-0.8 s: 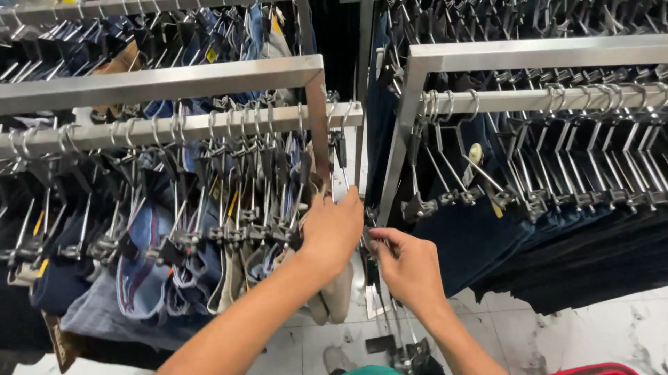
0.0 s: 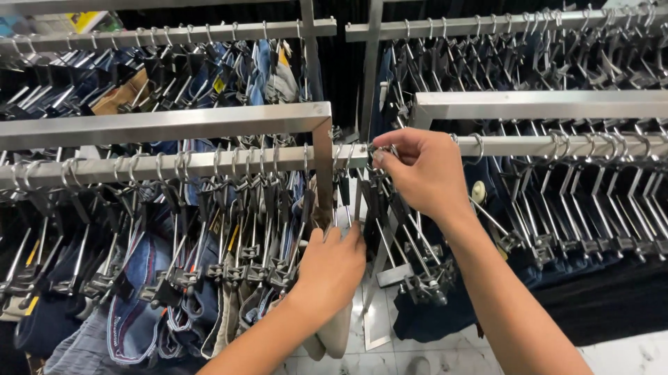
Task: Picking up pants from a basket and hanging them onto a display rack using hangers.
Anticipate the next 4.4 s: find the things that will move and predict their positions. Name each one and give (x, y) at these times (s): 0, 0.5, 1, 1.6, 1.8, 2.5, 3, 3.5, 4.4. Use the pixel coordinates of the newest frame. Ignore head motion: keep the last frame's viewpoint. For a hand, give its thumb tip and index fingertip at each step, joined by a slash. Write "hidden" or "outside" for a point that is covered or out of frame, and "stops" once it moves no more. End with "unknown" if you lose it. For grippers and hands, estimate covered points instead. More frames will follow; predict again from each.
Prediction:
bunch of empty metal clip hangers: (405, 237) (393, 222) (412, 233) (409, 230) (408, 223) (398, 208) (392, 210) (386, 214) (385, 218)
left hand: (344, 266)/(358, 239) (351, 170)/(348, 140) (363, 183)/(342, 141) (339, 168)/(340, 141) (360, 178)/(344, 142) (342, 160)/(346, 139) (341, 162)/(346, 137) (343, 165)/(346, 137) (367, 170)/(359, 122)
right hand: (376, 157)/(372, 145) (379, 161)/(373, 143) (394, 158)/(390, 140) (399, 153)/(396, 134) (393, 150)/(388, 131) (381, 134)/(372, 119) (370, 146)/(364, 132) (375, 155)/(374, 138) (379, 153)/(364, 132)

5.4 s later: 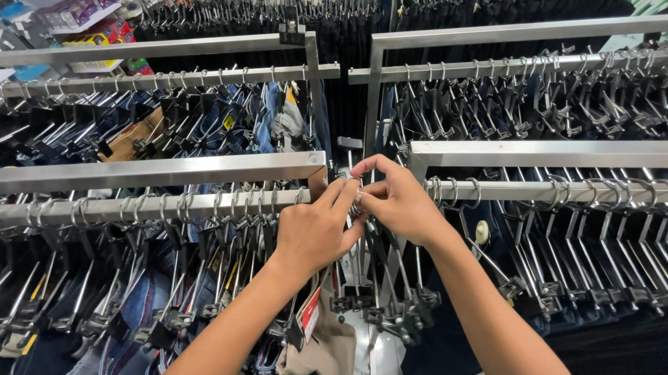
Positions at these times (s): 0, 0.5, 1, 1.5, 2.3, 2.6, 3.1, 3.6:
bunch of empty metal clip hangers: (376, 266) (369, 265) (370, 264) (369, 264) (353, 264) stops
metal hanger with black clips: (475, 245) (475, 245) (475, 245) (475, 245) (469, 236) (478, 236) (485, 241) (496, 241)
left hand: (359, 216)/(357, 182) (356, 213)/(355, 182) (351, 219)/(351, 184) (353, 218)/(356, 179) outside/(475, 363) (481, 369)/(474, 361) (416, 314)/(410, 295) (421, 302)/(431, 281)
right hand: (361, 201)/(354, 177) (367, 199)/(357, 177) (375, 197)/(368, 176) (364, 206)/(358, 188) (473, 287)/(479, 255) (480, 299)/(479, 266) (495, 296)/(485, 273) (507, 292)/(498, 271)

